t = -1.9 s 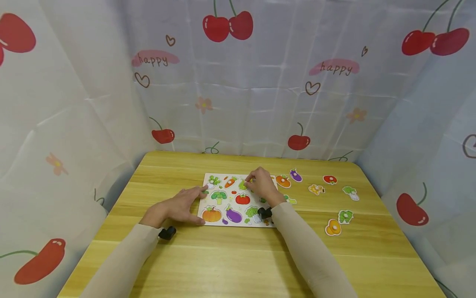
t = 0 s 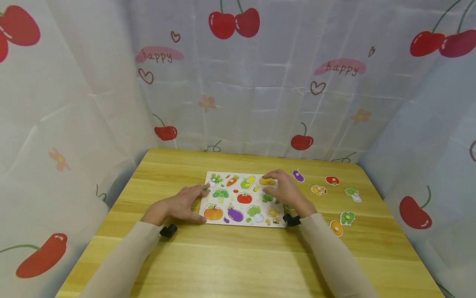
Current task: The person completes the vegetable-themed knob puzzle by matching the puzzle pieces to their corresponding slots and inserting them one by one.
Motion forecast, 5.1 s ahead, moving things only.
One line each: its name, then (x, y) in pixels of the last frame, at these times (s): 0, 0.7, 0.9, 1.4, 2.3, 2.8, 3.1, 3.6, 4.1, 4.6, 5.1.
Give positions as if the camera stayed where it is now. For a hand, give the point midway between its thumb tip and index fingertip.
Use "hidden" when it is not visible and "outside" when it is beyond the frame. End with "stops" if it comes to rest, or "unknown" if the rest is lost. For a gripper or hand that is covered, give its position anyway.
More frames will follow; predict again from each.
orange potato puzzle piece: (337, 228) (337, 228) (337, 228) (337, 228) (328, 222) (322, 222) (319, 220) (315, 219) (306, 208) (295, 198) (285, 189)
right hand: (265, 184) (292, 196) (302, 201) (329, 220) (327, 224) (323, 222) (322, 222) (317, 220) (309, 208) (299, 199) (288, 190)

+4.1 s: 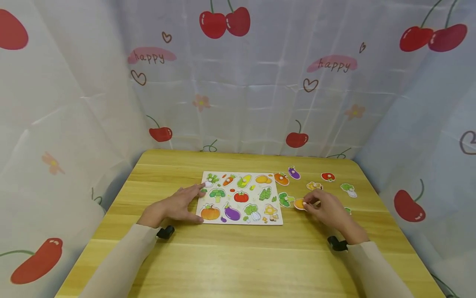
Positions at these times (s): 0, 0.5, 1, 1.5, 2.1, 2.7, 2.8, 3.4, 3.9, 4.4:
orange potato puzzle piece: (302, 204) (291, 195) (280, 186) (271, 180) (264, 178) stops
right hand: (305, 205) (295, 196) (284, 188) (275, 181) (268, 178) stops

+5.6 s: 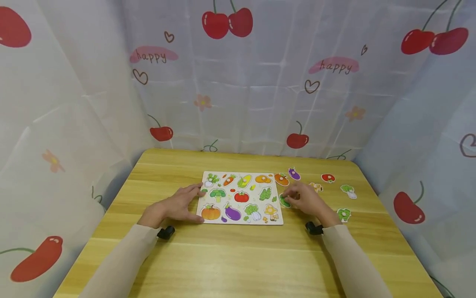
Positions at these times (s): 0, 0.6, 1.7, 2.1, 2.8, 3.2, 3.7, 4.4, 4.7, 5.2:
green broccoli puzzle piece: (286, 201) (288, 202) (288, 199) (280, 192) (258, 188) (245, 189) (232, 191) (218, 193) stops
right hand: (286, 199) (291, 202) (291, 200) (283, 194) (260, 191) (248, 191) (235, 193) (221, 194) stops

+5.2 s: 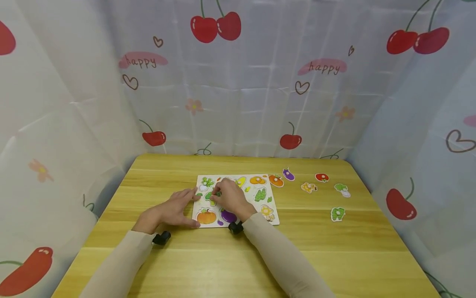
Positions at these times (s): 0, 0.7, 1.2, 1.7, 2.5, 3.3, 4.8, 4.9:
right hand: (214, 198) (213, 198) (213, 198) (216, 199) (225, 196) (254, 186) (315, 179) (315, 180)

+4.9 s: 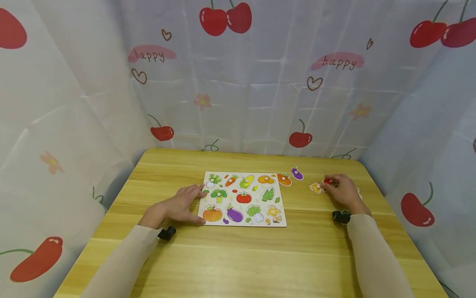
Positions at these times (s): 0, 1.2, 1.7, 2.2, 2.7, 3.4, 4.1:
red tomato puzzle piece: (329, 180) (319, 186) (319, 185) (315, 181) (302, 183) (282, 186) (262, 190)
right hand: (325, 181) (322, 185) (322, 183) (318, 179) (306, 181) (286, 185) (265, 190)

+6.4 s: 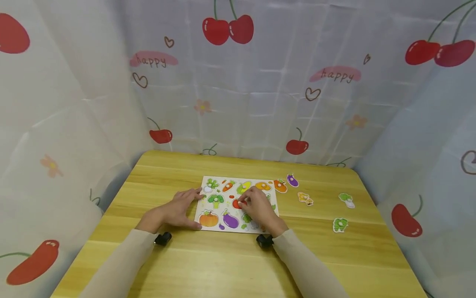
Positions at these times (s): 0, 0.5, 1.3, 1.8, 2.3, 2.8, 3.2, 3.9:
right hand: (241, 204) (241, 203) (240, 203) (245, 200) (251, 197) (261, 195) (269, 194) (297, 197)

